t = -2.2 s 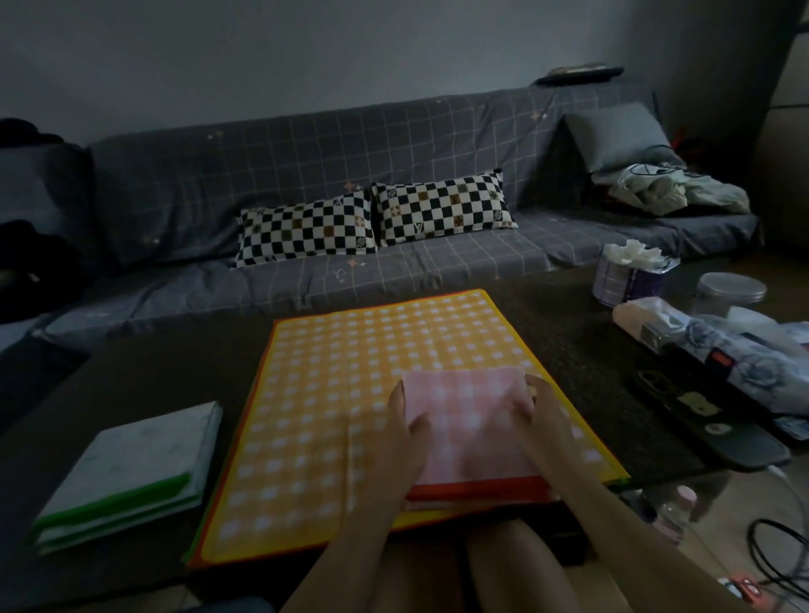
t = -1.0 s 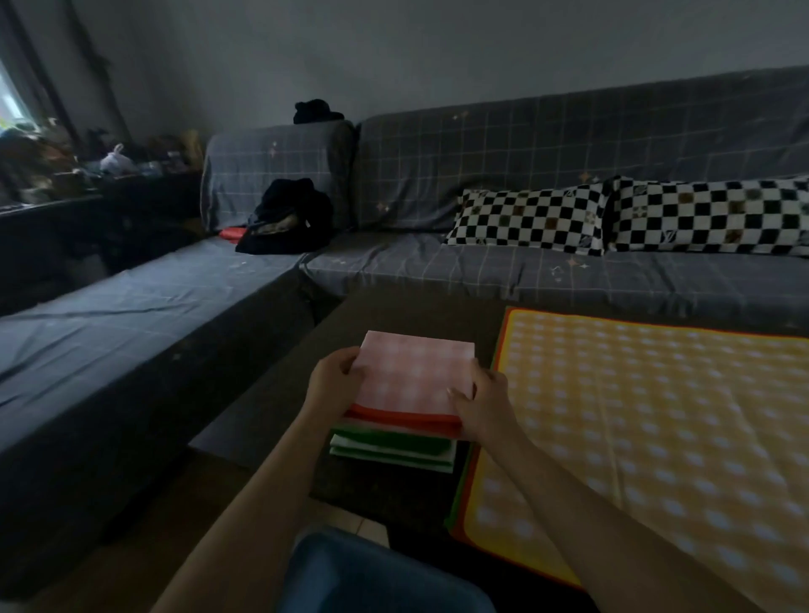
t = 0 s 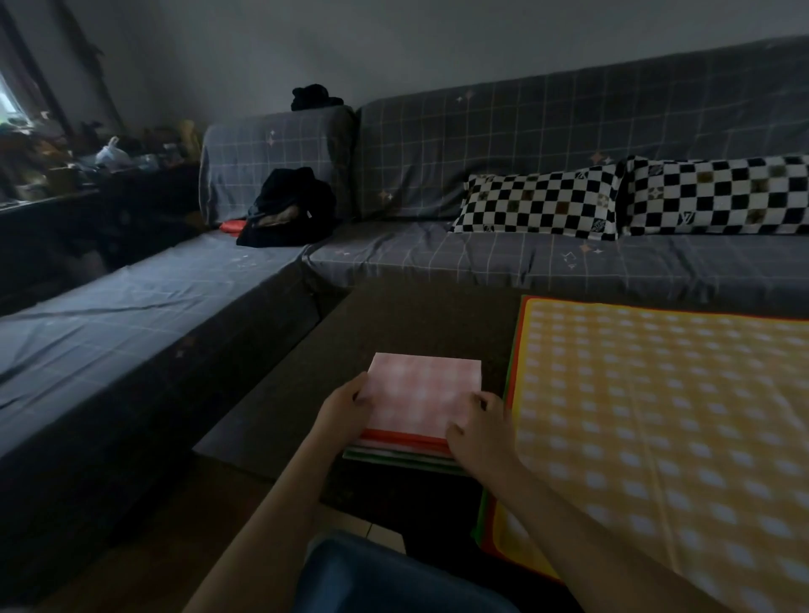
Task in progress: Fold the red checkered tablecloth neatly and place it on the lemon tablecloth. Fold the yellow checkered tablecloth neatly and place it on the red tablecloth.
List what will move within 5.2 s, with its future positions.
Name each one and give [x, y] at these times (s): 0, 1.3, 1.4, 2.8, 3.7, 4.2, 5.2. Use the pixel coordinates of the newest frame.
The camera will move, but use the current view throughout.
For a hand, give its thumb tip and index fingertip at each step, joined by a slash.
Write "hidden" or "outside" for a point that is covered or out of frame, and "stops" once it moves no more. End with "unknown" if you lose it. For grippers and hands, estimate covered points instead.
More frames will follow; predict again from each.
yellow checkered tablecloth: [670, 423] [670, 423] [670, 423] [702, 427] [735, 468] [698, 452] [745, 457]
left hand: [373, 392]/[368, 367] [463, 414]/[466, 395] [495, 430]/[502, 411] outside [783, 448]/[784, 460] [687, 409]/[672, 411] [721, 472]/[696, 424]
right hand: [450, 417]/[462, 396] [518, 427]/[514, 401] [557, 449]/[549, 424] outside outside [755, 415]/[752, 416] outside

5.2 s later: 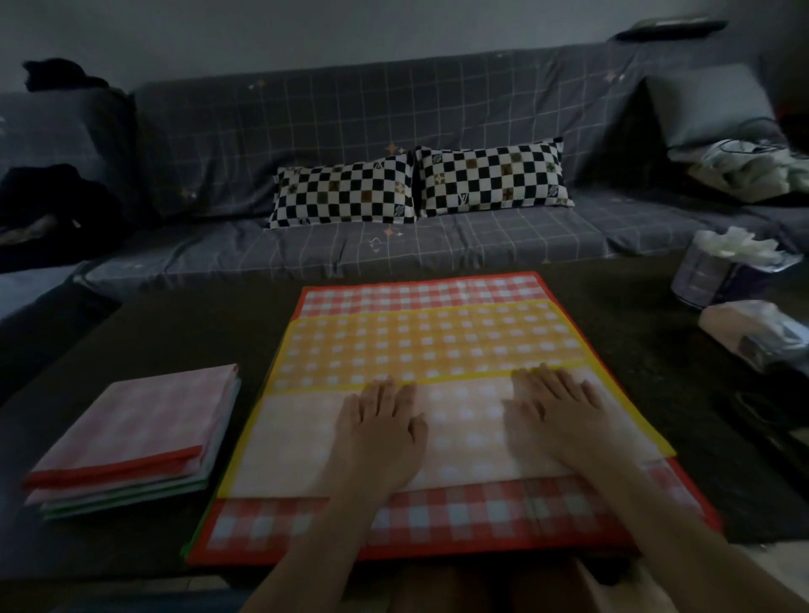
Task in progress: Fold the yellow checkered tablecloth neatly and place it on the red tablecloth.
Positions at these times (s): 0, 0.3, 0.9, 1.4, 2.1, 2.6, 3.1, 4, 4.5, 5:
yellow checkered tablecloth: [449, 398] [449, 398] [449, 398] [449, 398] [449, 398] [434, 402] [431, 386] [445, 434] [443, 433] [446, 442]
left hand: [419, 410]/[409, 376] [419, 409]/[409, 375] [421, 414]/[410, 376] [340, 413]/[332, 377] [363, 367]/[366, 352] [384, 313]/[384, 308] [376, 277]/[375, 289] [384, 470]/[389, 486] [411, 440]/[398, 450] [424, 406]/[415, 375]
right hand: [524, 394]/[528, 360] [537, 392]/[545, 359] [459, 410]/[454, 369] [456, 408]/[453, 368] [459, 365]/[454, 344] [454, 309]/[454, 301] [467, 271]/[470, 274] [515, 452]/[510, 450] [500, 457]/[506, 459] [464, 399]/[457, 391]

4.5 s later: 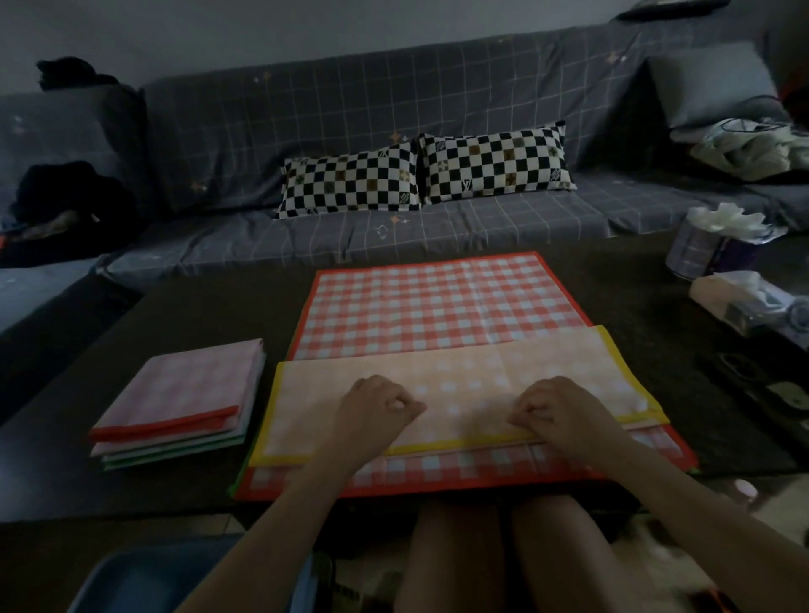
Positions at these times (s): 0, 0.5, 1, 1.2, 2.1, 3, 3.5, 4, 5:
yellow checkered tablecloth: [453, 394] [455, 404] [455, 404] [455, 404] [455, 404] [464, 388] [527, 396] [525, 395] [523, 377]
left hand: [424, 398]/[412, 409] [435, 371]/[426, 346] [436, 373]/[428, 343] [436, 372]/[428, 342] [335, 382]/[327, 355] [312, 320]/[309, 329] [450, 298]/[434, 314] [474, 337]/[469, 346] [510, 386]/[498, 352]
right hand: [504, 412]/[510, 415] [471, 365]/[464, 359] [542, 353]/[544, 326] [543, 352]/[547, 324] [442, 364]/[451, 336] [368, 442]/[381, 380] [491, 351]/[477, 360] [497, 401]/[510, 366] [525, 387]/[527, 357]

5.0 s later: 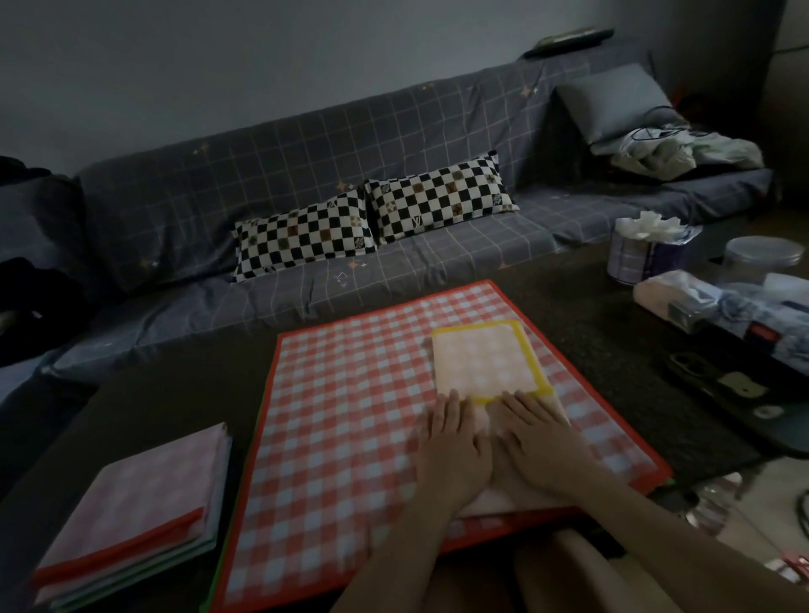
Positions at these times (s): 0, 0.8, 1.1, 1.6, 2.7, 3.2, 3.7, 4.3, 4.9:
yellow checkered tablecloth: [496, 411] [501, 411] [502, 414] [500, 400] [510, 449] [514, 447] [395, 423] [144, 448] [122, 491]
left hand: [483, 424]/[466, 390] [450, 377]/[439, 375] [444, 376]/[427, 381] [425, 371]/[440, 381] [484, 418]/[465, 387] [461, 420]/[429, 400] [344, 416]/[314, 375] [100, 444]/[99, 418] [81, 491]/[74, 468]
right hand: [497, 423]/[495, 390] [537, 378]/[538, 371] [532, 377]/[539, 378] [545, 363]/[542, 363] [523, 414]/[524, 383] [543, 411]/[557, 385] [436, 394]/[438, 352] [211, 426]/[224, 403] [167, 475]/[194, 443]

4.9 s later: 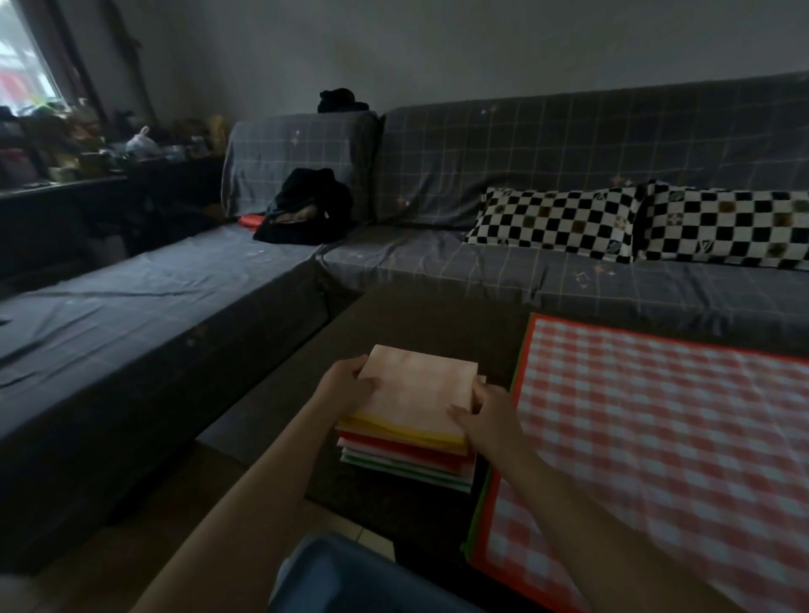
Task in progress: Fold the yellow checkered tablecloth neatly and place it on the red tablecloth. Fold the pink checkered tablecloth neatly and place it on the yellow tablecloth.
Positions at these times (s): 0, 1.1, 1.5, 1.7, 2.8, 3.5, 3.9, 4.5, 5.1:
pink checkered tablecloth with red border: [676, 455] [676, 455] [676, 455] [676, 455] [778, 505] [788, 515] [800, 521] [781, 527] [729, 489]
left hand: [376, 375]/[371, 352] [380, 401]/[362, 370] [389, 418]/[373, 377] [383, 410]/[377, 383] [688, 609]/[691, 604] outside outside [718, 458]/[710, 456] [679, 439]/[669, 432]
right hand: [446, 402]/[465, 384] [467, 418]/[478, 385] [447, 423]/[472, 389] [453, 418]/[475, 388] outside/[727, 603] outside outside outside [765, 470]/[766, 467]

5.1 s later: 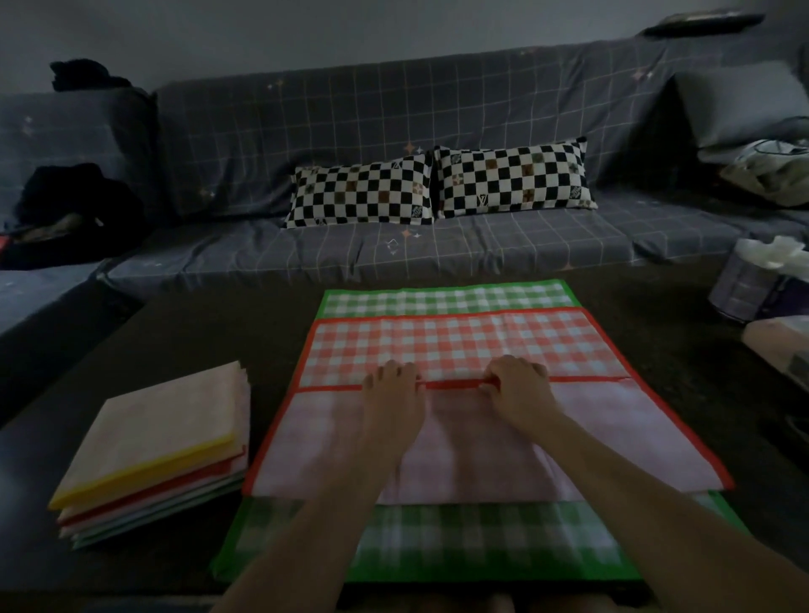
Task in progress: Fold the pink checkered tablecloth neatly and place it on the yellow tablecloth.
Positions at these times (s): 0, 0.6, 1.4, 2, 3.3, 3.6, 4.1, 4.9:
pink checkered tablecloth with red border: [468, 402] [468, 401] [468, 401] [468, 401] [455, 409] [456, 398] [469, 419] [479, 447]
left hand: [420, 376]/[417, 372] [451, 413]/[433, 377] [456, 415]/[436, 378] [372, 418]/[352, 383] [410, 308]/[406, 314] [408, 291]/[406, 304] [403, 325]/[406, 334] [408, 475]/[415, 482]
right hand: [481, 379]/[485, 376] [493, 417]/[493, 387] [477, 411]/[479, 376] [478, 414]/[481, 378] [480, 309]/[483, 307] [487, 288]/[488, 293] [512, 317]/[517, 323] [529, 482]/[537, 489]

